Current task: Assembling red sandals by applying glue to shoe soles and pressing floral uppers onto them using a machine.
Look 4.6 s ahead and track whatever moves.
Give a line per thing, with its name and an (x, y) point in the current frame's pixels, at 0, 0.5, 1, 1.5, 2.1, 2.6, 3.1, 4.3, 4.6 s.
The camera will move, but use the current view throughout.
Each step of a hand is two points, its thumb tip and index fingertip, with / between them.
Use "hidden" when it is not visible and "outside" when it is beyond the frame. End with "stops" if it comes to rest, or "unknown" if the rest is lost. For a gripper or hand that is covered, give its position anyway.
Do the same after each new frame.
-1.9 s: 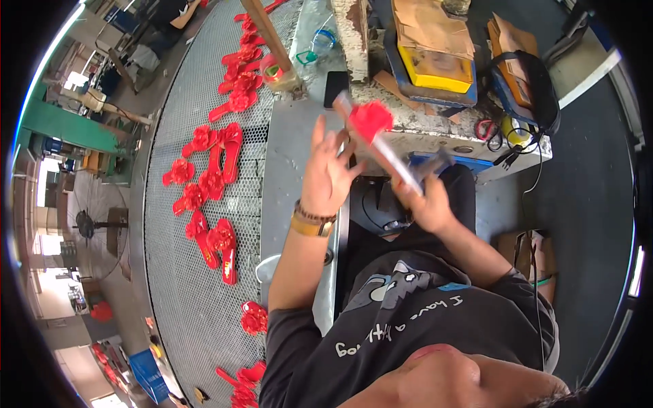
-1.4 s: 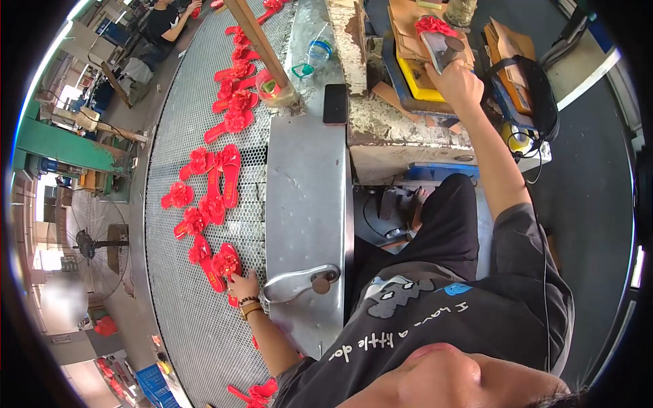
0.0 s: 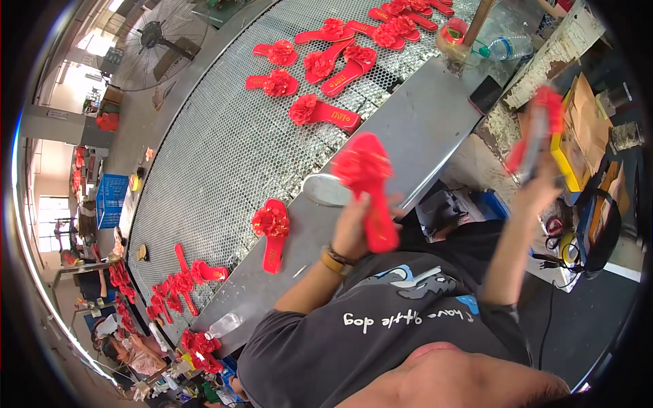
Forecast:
metal shoe last: (535, 143) (379, 179) (585, 159) (597, 142) (604, 164) (607, 144) (454, 149) (590, 142) (598, 152)
red flower sandal: (541, 120) (171, 218) stops
red flower sandal: (367, 189) (362, 152) (603, 141) (599, 126) (603, 123) (606, 120) (461, 112) (224, 189) (224, 189)
red flower sandal: (272, 233) (272, 233) (296, 217) (232, 201) (230, 230) stops
red flower sandal: (273, 83) (273, 83) (273, 83) (273, 83) (273, 83) (272, 117) (379, 183) (601, 125) (601, 129)
red flower sandal: (276, 51) (276, 51) (276, 51) (276, 51) (276, 51) (276, 51) (276, 51) (276, 51) (253, 83)
left hand: (365, 192)/(382, 185) (373, 182)/(374, 172) (300, 219)/(273, 201) (249, 219)/(238, 213) (333, 99)/(324, 94) (259, 108)/(264, 97) (360, 191)/(372, 181) (280, 92)/(278, 85) (261, 86)/(233, 75)
right hand: (546, 153)/(543, 140) (384, 213)/(392, 187) (567, 164)/(579, 185) (584, 155)/(592, 151) (598, 161)/(610, 166) (605, 148)/(610, 155) (475, 168)/(477, 157) (574, 141)/(590, 164) (596, 175)/(603, 154)

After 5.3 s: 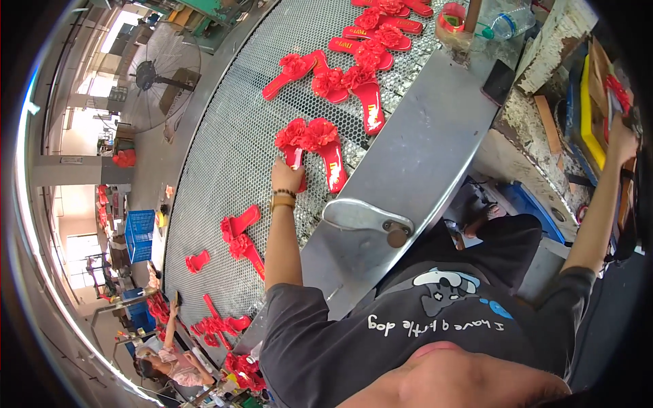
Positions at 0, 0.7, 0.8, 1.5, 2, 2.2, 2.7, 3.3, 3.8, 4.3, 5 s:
metal shoe last: (562, 168) (367, 268) (370, 257) (619, 135) (611, 104) (614, 108) (617, 108) (416, 150) (431, 134) stops
metal shoe last: (367, 218) (367, 218) (367, 218) (367, 218) (367, 218) (367, 218) (367, 218) (367, 218) (346, 232) (440, 201) (613, 129)
red flower sandal: (490, 152) (234, 244) (234, 244) (234, 244) (234, 244) (234, 244) (234, 244) (234, 244) (234, 244) (234, 244) hidden
red flower sandal: (294, 146) (286, 228) (312, 211) hidden hidden hidden hidden (234, 244) stops
red flower sandal: (326, 151) (326, 151) (326, 151) (326, 151) (302, 158) (272, 148) (394, 176) (284, 220) (292, 221) (452, 190) (628, 120)
left hand: (298, 166)/(282, 160) (295, 233)/(319, 215) (316, 230)/(336, 210) (369, 172)/(361, 164) (311, 170)/(295, 170) (285, 158)/(279, 154) (396, 185)/(404, 171) (284, 215)/(292, 205) (295, 225)/(308, 213) (422, 199)/(435, 175) (457, 181)/(462, 154)

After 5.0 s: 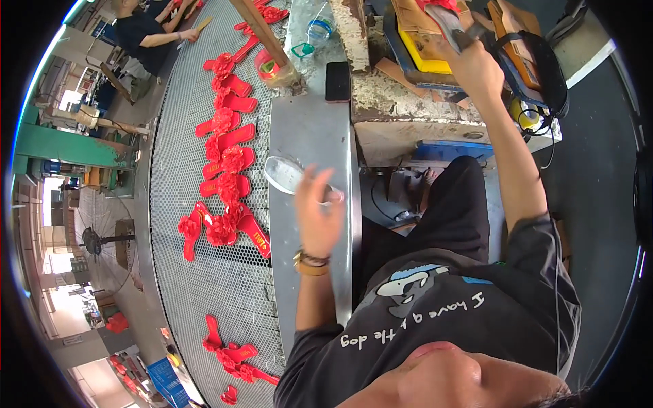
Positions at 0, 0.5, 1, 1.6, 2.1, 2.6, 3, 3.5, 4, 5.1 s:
metal shoe last: (451, 26) (436, 6) (444, 1) (317, 285) (351, 168) (436, 16) (440, 8) (446, 0) (298, 286) (446, 33)
red flower sandal: (439, 5) outside outside (237, 308) stops
red flower sandal: (248, 226) (244, 227) (267, 248) (275, 298) (319, 133) outside outside outside (249, 349) (249, 349)
red flower sandal: (218, 227) (218, 227) (218, 227) (218, 227) (218, 227) (217, 253) (210, 257) (313, 274) (270, 300) (422, 6)
red flower sandal: (191, 231) (191, 231) (191, 231) (191, 231) (191, 231) (191, 231) (191, 231) (191, 231) (191, 231) (197, 277)
left hand: (337, 202)/(325, 179) (260, 239)/(250, 243) (277, 253)/(277, 241) (283, 292)/(290, 271) (377, 196)/(358, 165) (236, 244)/(207, 258) (225, 263)/(194, 277) (312, 282)/(340, 240) (288, 291)/(290, 274) (202, 265)/(193, 267)
right hand: (443, 49)/(468, 55) (429, 23)/(466, 15) (445, 0)/(468, 0) (343, 280)/(326, 271) (375, 198)/(379, 173) (431, 35)/(461, 43) (441, 28)/(465, 17) outside (326, 278)/(319, 275) (441, 56)/(467, 62)

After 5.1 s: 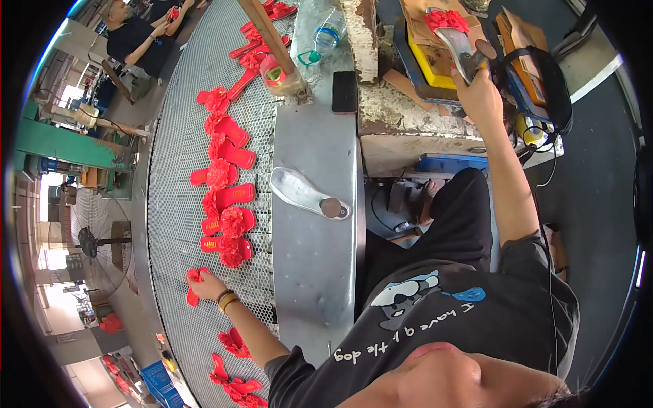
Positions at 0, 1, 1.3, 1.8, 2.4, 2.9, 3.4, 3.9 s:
metal shoe last: (308, 194) (308, 194) (308, 194) (308, 194) (308, 194) (314, 259) (387, 168) (461, 46)
metal shoe last: (461, 49) (462, 28) (450, 25) (416, 75) (287, 284) stops
red flower sandal: (447, 23) (448, 10) (441, 13) (368, 101) (223, 369) stops
red flower sandal: (196, 283) (224, 286) (216, 303) (296, 305) (254, 354) (238, 262) (348, 164) (458, 25)
red flower sandal: (229, 249) (229, 249) (229, 249) (229, 249) (229, 249) (229, 249) (229, 249) (229, 282)
left hand: (201, 270)/(192, 271) (230, 301)/(214, 293) (230, 313)/(227, 311) (325, 284)/(326, 264) (262, 347)/(253, 341) (274, 262)/(279, 240) (300, 240)/(326, 186) (227, 281)/(205, 279)
right hand: (455, 72)/(479, 78) (480, 50)/(492, 36) (458, 16)/(468, 24) (440, 68)/(432, 65) (351, 228)/(344, 217) (336, 275)/(334, 274) (401, 196)/(397, 188) (448, 67)/(478, 75)

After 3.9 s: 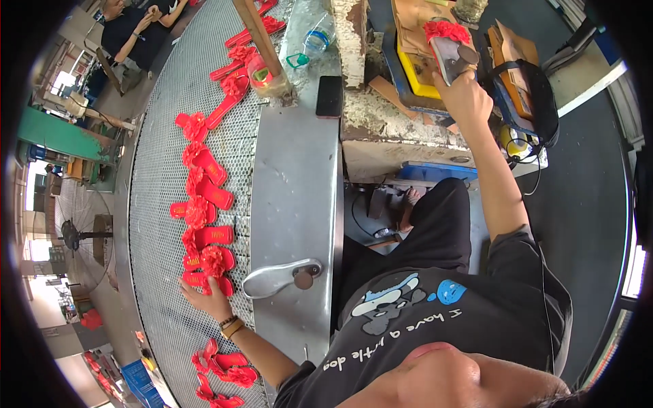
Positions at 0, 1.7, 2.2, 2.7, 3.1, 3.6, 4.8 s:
metal shoe last: (450, 56) (292, 215) (281, 259) (457, 50) (453, 28) (450, 17) (296, 257)
red flower sandal: (447, 35) (238, 230) (193, 366) stops
red flower sandal: (207, 283) (308, 265) (250, 240) (450, 34) (435, 18) (435, 10) (191, 322)
red flower sandal: (211, 260) (211, 260) (211, 260) (211, 260) (192, 243) (213, 243) (258, 252)
left hand: (206, 281)/(183, 279) (294, 282)/(301, 265) (284, 270)/(271, 251) (190, 229)/(227, 168) (201, 212)/(196, 195) (224, 255)/(215, 253) (295, 265)/(280, 244)
right hand: (435, 77)/(465, 86) (318, 237)/(311, 225) (306, 286)/(301, 263) (444, 70)/(471, 66) (438, 46)/(466, 35) (447, 26)/(469, 29) (320, 280)/(318, 255)

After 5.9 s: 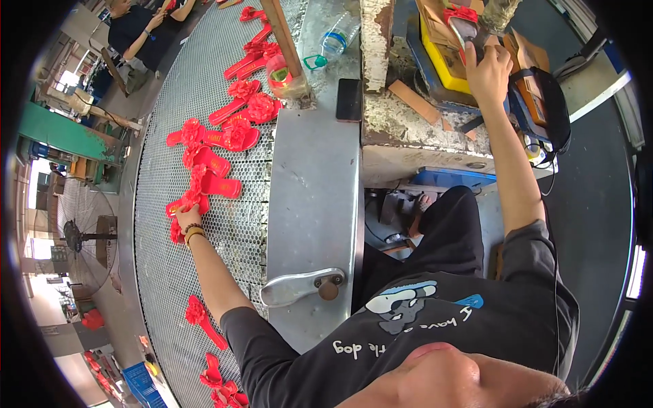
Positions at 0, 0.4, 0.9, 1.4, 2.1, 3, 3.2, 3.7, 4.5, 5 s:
metal shoe last: (466, 34) (479, 32) (472, 35) (473, 32) (297, 310) (483, 66) (472, 56) (471, 37) (444, 79) (309, 204)
red flower sandal: (461, 16) (460, 20) (459, 21) (469, 20) (243, 361) stops
red flower sandal: (188, 205) (210, 197) (259, 205) (298, 204) (309, 327) (496, 51) (479, 38) (485, 22) (438, 67) (238, 311)
red flower sandal: (179, 232) (179, 232) (179, 232) (179, 232) (179, 232) (179, 232) (179, 232) (221, 232) (309, 279) (256, 328)
left hand: (202, 200)/(188, 202) (196, 195)/(196, 188) (269, 189)/(260, 184) (274, 208)/(272, 191) (276, 315)/(283, 294) (400, 284)/(414, 262) (329, 267)/(334, 254) (243, 243)/(233, 251) (321, 274)/(337, 253) (252, 321)/(254, 308)
right hand: (469, 48)/(494, 46) (485, 45)/(499, 45) (480, 47)/(492, 47) (470, 33)/(494, 34) (335, 314)/(323, 305) (467, 85)/(494, 89) (462, 73)/(488, 78) (471, 51)/(492, 47) (448, 85)/(445, 79) (336, 223)/(323, 207)

